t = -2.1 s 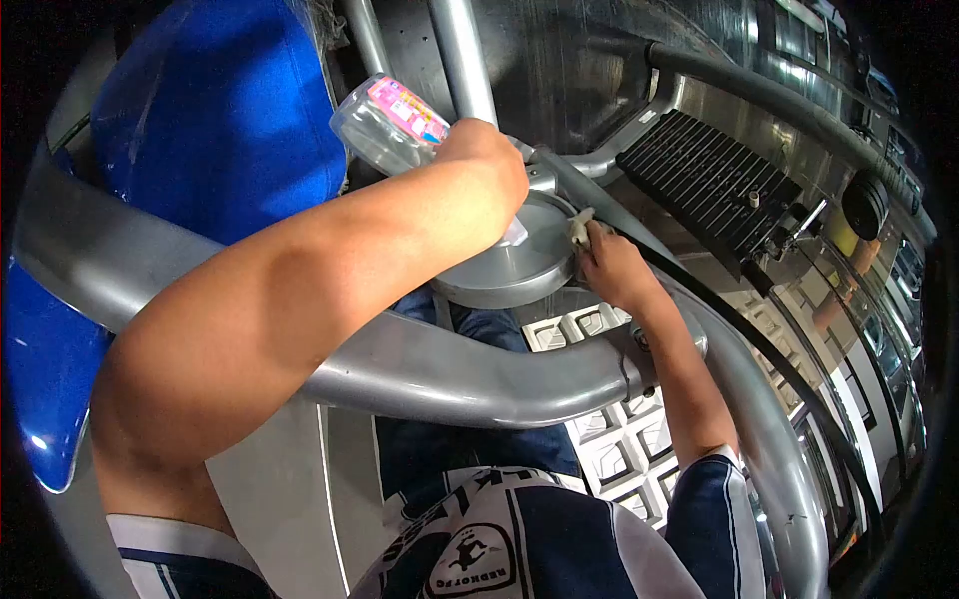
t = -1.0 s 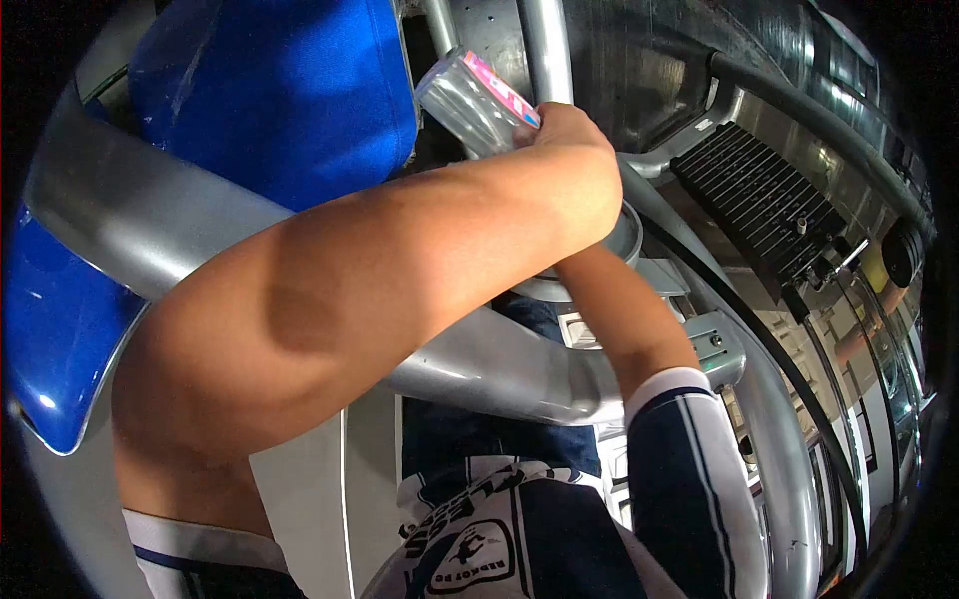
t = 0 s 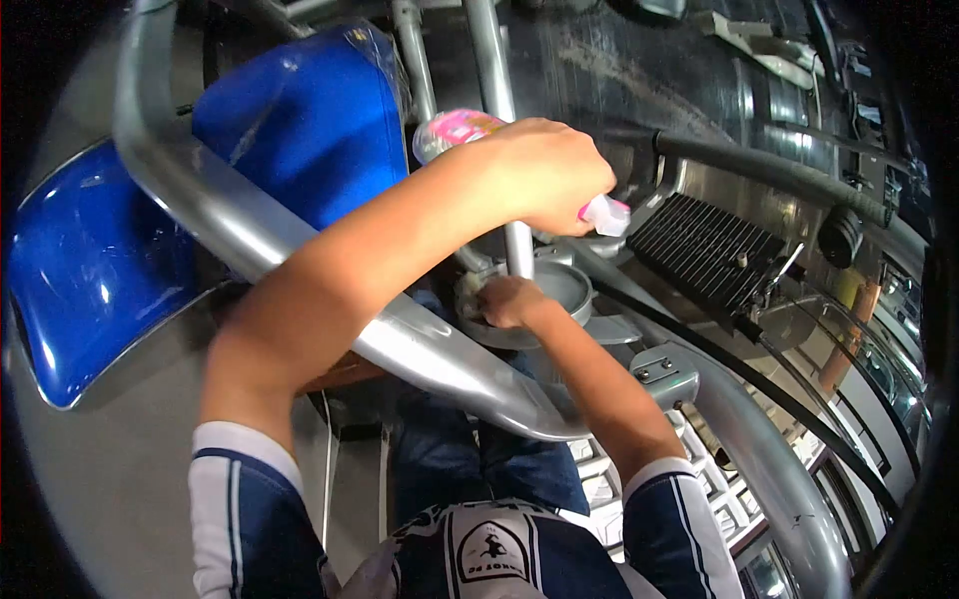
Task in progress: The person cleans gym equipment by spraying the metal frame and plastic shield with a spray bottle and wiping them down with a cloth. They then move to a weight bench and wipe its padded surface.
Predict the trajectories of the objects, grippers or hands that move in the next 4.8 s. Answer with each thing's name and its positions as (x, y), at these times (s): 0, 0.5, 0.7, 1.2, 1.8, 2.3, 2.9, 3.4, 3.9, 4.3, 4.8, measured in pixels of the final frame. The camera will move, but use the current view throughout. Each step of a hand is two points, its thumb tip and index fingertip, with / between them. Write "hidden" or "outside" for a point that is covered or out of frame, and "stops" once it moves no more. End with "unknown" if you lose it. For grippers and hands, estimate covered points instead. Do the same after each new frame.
clear spray bottle with pink nozzle: (477, 135) (247, 521) (364, 591) outside outside outside outside outside outside outside outside
beige cleaning cloth: (472, 294) (560, 311) (553, 458) outside outside outside outside hidden outside outside outside
left hand: (553, 216)/(550, 195) (229, 532)/(217, 487) (393, 580)/(380, 577) outside outside outside outside outside outside outside outside
right hand: (489, 309)/(490, 305) (592, 334)/(573, 316) (574, 466)/(552, 446) outside outside outside outside unknown

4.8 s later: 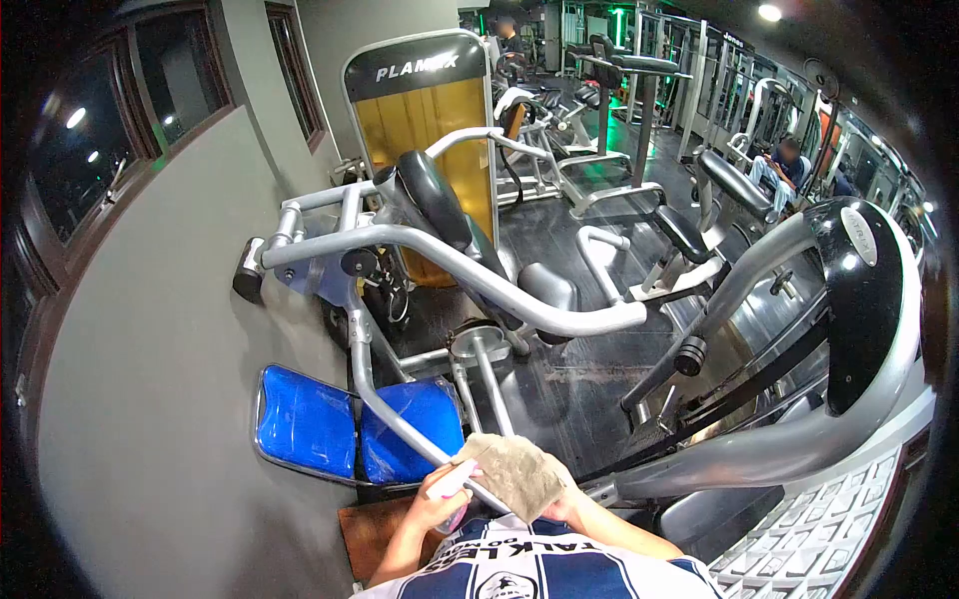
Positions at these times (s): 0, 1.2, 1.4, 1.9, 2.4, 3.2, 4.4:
clear spray bottle with pink nozzle: (450, 487) (517, 530) (545, 552) (587, 580) (585, 571) (576, 556) (626, 551)
beige cleaning cloth: (514, 473) (574, 533) (607, 553) (656, 564) (669, 568) (655, 557) (679, 546)
left hand: (467, 491)/(473, 463) (536, 538)/(551, 518) (565, 555)/(575, 533) (616, 575)/(619, 560) (616, 559)/(622, 530) (601, 552)/(603, 544) (635, 559)/(627, 555)
right hand: (528, 441)/(496, 444) (594, 535)/(566, 517) (626, 552)/(598, 537) (678, 561)/(660, 548) (692, 566)/(678, 550) (681, 559)/(669, 544) (694, 542)/(684, 533)

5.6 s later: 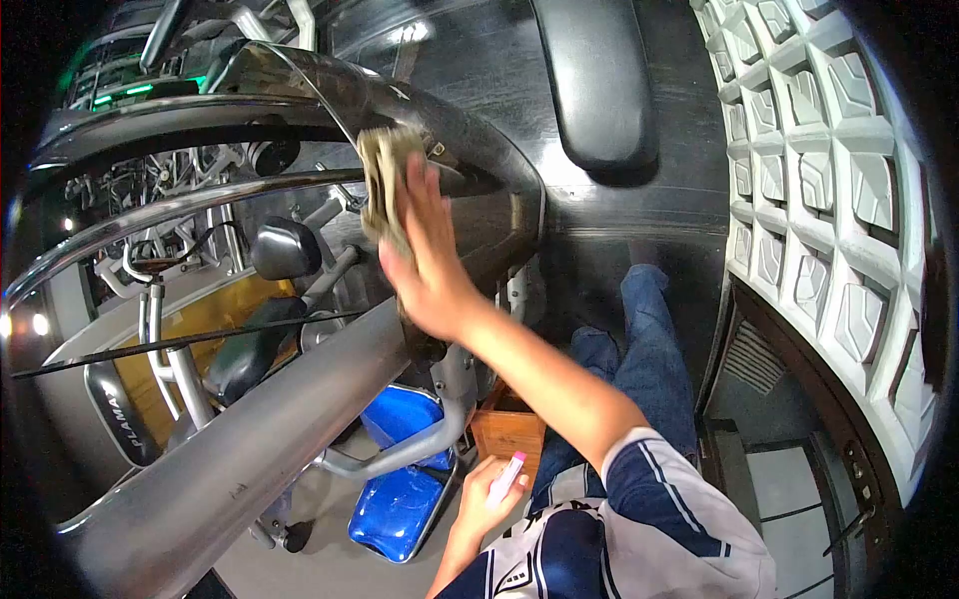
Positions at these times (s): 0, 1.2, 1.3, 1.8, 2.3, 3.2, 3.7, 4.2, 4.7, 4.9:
clear spray bottle with pink nozzle: (505, 482) (500, 333) (509, 318) (481, 271) (541, 336) (496, 392) (502, 391) (528, 331) (518, 257) (502, 244)
beige cleaning cloth: (387, 180) (593, 258) (619, 265) (634, 255) (570, 192) (403, 192) (365, 142) (313, 73) (308, 67) (404, 119)
left hand: (524, 474)/(518, 467) (529, 313)/(514, 313) (538, 295)/(514, 293) (505, 236)/(488, 250) (565, 306)/(546, 310) (523, 372)/(507, 367) (530, 376)/(515, 366) (556, 319)/(541, 305) (550, 240)/(533, 234) (535, 222)/(519, 221)
right hand: (386, 249)/(408, 172) (600, 238)/(585, 240) (625, 246)/(610, 250) (644, 238)/(629, 244) (575, 196)/(564, 198) (422, 250)/(404, 186) (391, 193)/(385, 134) (339, 110)/(331, 66) (332, 98)/(321, 64) (411, 164)/(389, 115)

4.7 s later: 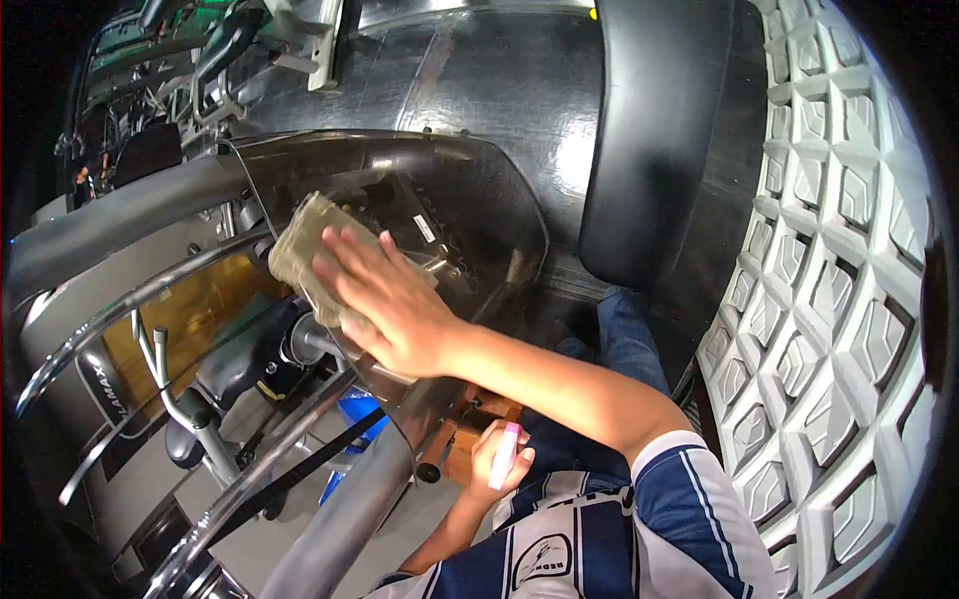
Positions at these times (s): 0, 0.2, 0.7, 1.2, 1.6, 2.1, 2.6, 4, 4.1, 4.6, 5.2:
clear spray bottle with pink nozzle: (505, 455) (496, 446) (511, 446) (535, 462) (521, 502) (501, 515) (506, 513) (432, 576) (430, 576) (500, 571) (461, 530)
beige cleaning cloth: (322, 258) (429, 302) (322, 146) (360, 233) (453, 380) (547, 430) (568, 398) (592, 530) (604, 524) (720, 445) (686, 412)
left hand: (531, 446)/(521, 436) (525, 434)/(513, 426) (537, 430)/(524, 422) (555, 453)/(545, 440) (537, 498)/(531, 487) (514, 515)/(509, 509) (519, 512)/(514, 505) (446, 579)/(438, 569) (444, 580)/(436, 571) (519, 576)/(507, 563) (485, 537)/(469, 518)
right hand: (358, 320)/(338, 256) (432, 363)/(414, 305) (328, 182)/(327, 152) (386, 298)/(370, 250) (445, 432)/(434, 400) (555, 430)/(551, 416) (571, 409)/(572, 382) (597, 537)/(604, 520) (614, 533)/(622, 514) (722, 447)/(731, 416) (711, 400)/(698, 365)

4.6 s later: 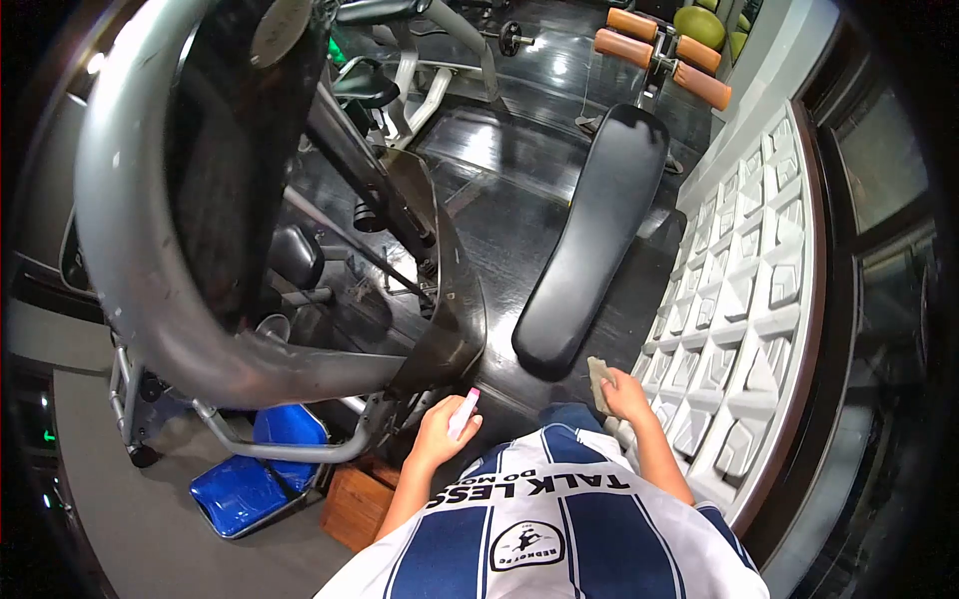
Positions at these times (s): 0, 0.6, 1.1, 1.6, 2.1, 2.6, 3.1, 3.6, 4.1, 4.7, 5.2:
clear spray bottle with pink nozzle: (463, 415) (463, 344) (491, 280) (478, 225) (457, 239) (457, 239) (455, 241) (454, 239) (455, 230) (461, 226) (462, 225)
beige cleaning cloth: (599, 383) (576, 336) (586, 256) (551, 236) (428, 223) (396, 167) (380, 156) (386, 147) (432, 187) (555, 251) (573, 260)
left hand: (478, 416)/(470, 407) (479, 343)/(471, 336) (505, 269)/(495, 269) (482, 217)/(469, 223) (465, 234)/(448, 243) (462, 238)/(449, 241) (463, 236)/(452, 244) (468, 234)/(453, 242) (468, 226)/(451, 236) (465, 227)/(449, 225) (466, 227)/(456, 211)
right hand: (600, 376)/(603, 367) (587, 321)/(580, 316) (593, 245)/(585, 245) (553, 224)/(545, 227) (441, 245)/(427, 219) (406, 176)/(400, 172) (388, 162)/(382, 162) (401, 156)/(391, 151) (447, 195)/(437, 190) (562, 244)/(556, 252) (579, 244)/(569, 252)

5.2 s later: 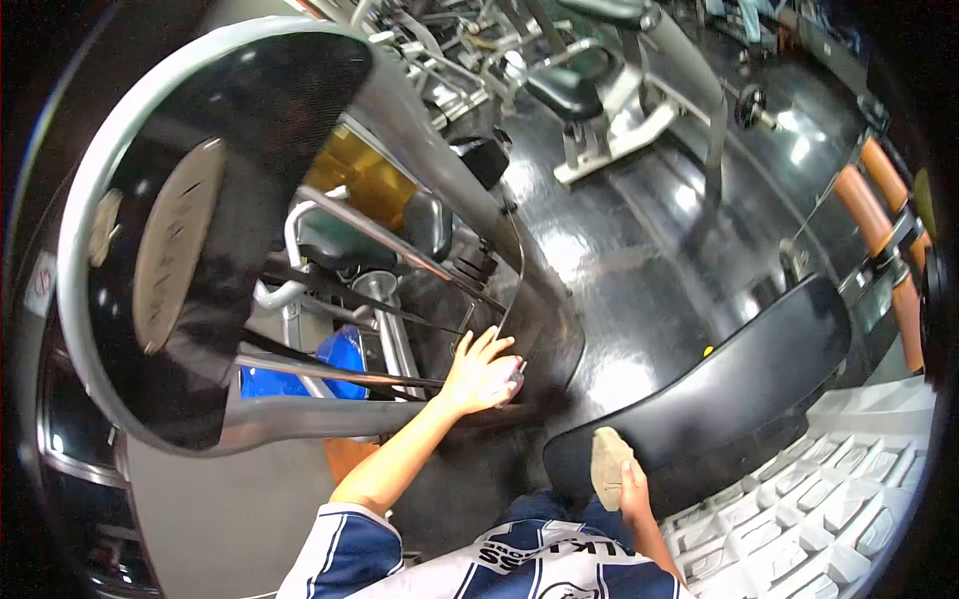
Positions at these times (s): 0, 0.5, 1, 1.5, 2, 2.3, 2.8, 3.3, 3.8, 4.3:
clear spray bottle with pink nozzle: (508, 380) (427, 488) (407, 526) (366, 528) (402, 530) (440, 524) (540, 508) (612, 493) (689, 362) (707, 185)
beige cleaning cloth: (608, 466) (561, 492) (415, 507) (404, 523) (452, 527) (503, 512) (676, 524) (704, 541) (759, 475) (781, 326)
left hand: (511, 385)/(516, 359) (440, 488)/(438, 468) (409, 528)/(417, 506) (375, 534)/(382, 524) (411, 540)/(431, 523) (449, 538)/(464, 529) (556, 519)/(553, 511) (628, 504)/(621, 495) (704, 378)/(696, 374) (717, 193)/(713, 194)
right hand: (625, 460)/(617, 451) (571, 486)/(575, 468) (414, 515)/(417, 494) (414, 541)/(424, 522) (473, 540)/(476, 512) (524, 518)/(523, 504) (668, 515)/(671, 511) (705, 533)/(709, 525) (762, 474)/(764, 469) (789, 326)/(794, 338)

